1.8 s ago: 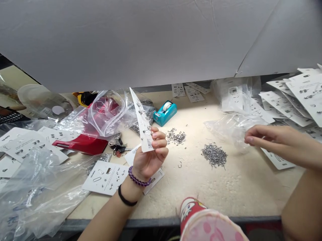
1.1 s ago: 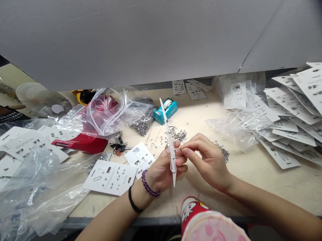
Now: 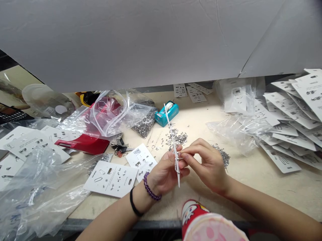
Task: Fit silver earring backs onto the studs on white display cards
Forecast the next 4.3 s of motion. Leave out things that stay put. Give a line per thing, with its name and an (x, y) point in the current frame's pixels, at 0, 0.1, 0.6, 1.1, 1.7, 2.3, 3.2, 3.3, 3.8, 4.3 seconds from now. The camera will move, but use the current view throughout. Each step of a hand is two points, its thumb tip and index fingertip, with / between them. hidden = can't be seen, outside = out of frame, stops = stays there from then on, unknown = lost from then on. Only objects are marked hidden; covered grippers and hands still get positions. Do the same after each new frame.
white earring display card: (174, 147) (174, 147) (180, 151) (191, 157) (177, 162) (179, 162) (180, 165) (180, 166) (182, 167) (184, 170)
left hand: (181, 154)/(181, 149) (183, 156)/(181, 150) (185, 156)/(184, 150) (180, 145)/(188, 138) (175, 143)/(177, 145) (181, 150)/(183, 154) (184, 153)/(182, 155) (184, 152)/(182, 154) (183, 153)/(182, 153) (183, 152)/(184, 156)
right hand: (185, 155)/(181, 156) (184, 155)/(181, 156) (186, 155)/(184, 158) (199, 154)/(196, 155) (197, 149)/(197, 159) (185, 154)/(183, 154) (187, 155)/(184, 155) (186, 154)/(184, 155) (186, 154)/(183, 155) (189, 155)/(185, 154)

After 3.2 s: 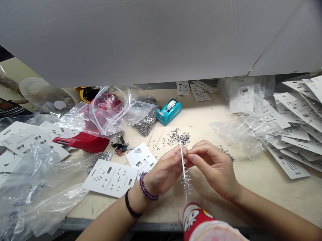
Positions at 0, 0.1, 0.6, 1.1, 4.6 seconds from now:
white earring display card: (184, 169) (184, 169) (185, 171) (188, 174) hidden

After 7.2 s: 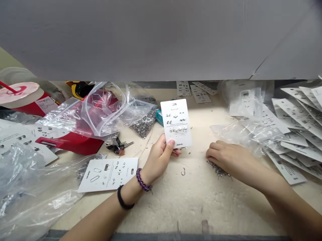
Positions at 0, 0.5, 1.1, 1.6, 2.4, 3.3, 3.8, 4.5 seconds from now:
white earring display card: (176, 124) (178, 125) (178, 124) (178, 125) (201, 141) (187, 130) (183, 126) (155, 118)
left hand: (176, 140)/(178, 136) (177, 142)/(179, 137) (176, 142)/(178, 137) (177, 143)/(179, 138) (192, 163)/(194, 152) (183, 148)/(183, 144) (177, 140)/(176, 138) (166, 138)/(166, 134)
right hand: (212, 155)/(214, 163) (209, 141)/(207, 141) (206, 147)/(200, 144) (208, 145)/(202, 142) (201, 161)/(198, 167) (199, 155)/(196, 147) (202, 154)/(196, 145) (195, 152)/(193, 153)

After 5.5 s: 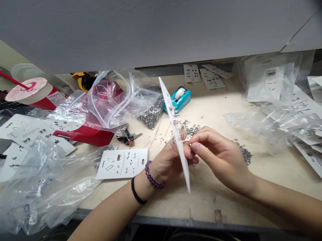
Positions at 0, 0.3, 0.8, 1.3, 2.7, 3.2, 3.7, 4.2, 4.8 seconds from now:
white earring display card: (176, 134) (185, 136) (178, 130) (174, 131) (191, 137) (186, 113) (188, 113) (191, 116) (192, 118)
left hand: (182, 144)/(184, 141) (186, 144)/(188, 142) (193, 141)/(186, 141) (193, 146)/(185, 142) (192, 145)/(191, 141) (181, 129)/(183, 126) (180, 125)/(181, 122) (184, 129)/(181, 126) (187, 132)/(183, 129)
right hand: (192, 147)/(190, 149) (193, 144)/(191, 147) (194, 144)/(193, 147) (191, 144)/(191, 146) (191, 147)/(196, 154) (219, 131)/(213, 135) (221, 139)/(229, 148) (215, 135)/(215, 141) (207, 131)/(208, 139)

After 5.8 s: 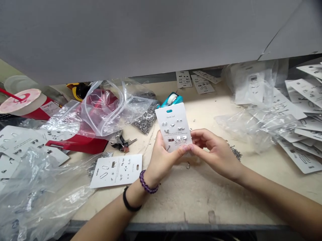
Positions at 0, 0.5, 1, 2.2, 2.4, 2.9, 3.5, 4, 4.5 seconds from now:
white earring display card: (174, 127) (172, 129) (169, 129) (170, 132) (170, 132) (171, 133) (175, 138) (175, 137) (177, 139)
left hand: (189, 145)/(175, 130) (183, 140)/(177, 128) (174, 135)/(172, 131) (173, 137)/(172, 135) (173, 137)/(172, 135) (174, 139)/(173, 136) (180, 144)/(183, 143) (181, 143)/(182, 142) (184, 148)/(182, 142)
right hand: (190, 146)/(186, 138) (198, 132)/(192, 128) (195, 131)/(193, 131) (200, 128)/(198, 132) (199, 130)/(197, 134) (199, 131)/(199, 136) (185, 144)/(184, 146) (184, 144)/(181, 145) (184, 149)/(183, 149)

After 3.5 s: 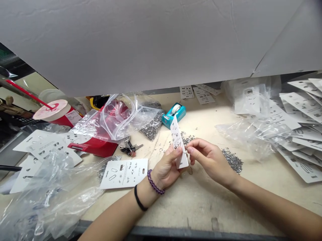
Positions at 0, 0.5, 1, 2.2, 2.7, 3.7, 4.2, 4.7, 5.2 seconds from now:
white earring display card: (179, 143) (178, 142) (180, 144) (172, 136) (177, 138) (177, 137) (180, 140) (181, 143) (188, 150)
left hand: (183, 148)/(186, 148) (184, 147)/(184, 147) (186, 151)/(185, 147) (174, 145)/(174, 138) (177, 148)/(178, 141) (179, 148)/(179, 142) (181, 149)/(181, 142) (183, 149)/(182, 144) (190, 156)/(189, 152)
right hand: (187, 148)/(186, 151) (186, 148)/(183, 150) (187, 153)/(185, 153) (216, 136)/(216, 141) (260, 136)/(259, 141) (247, 125)/(249, 134) unknown

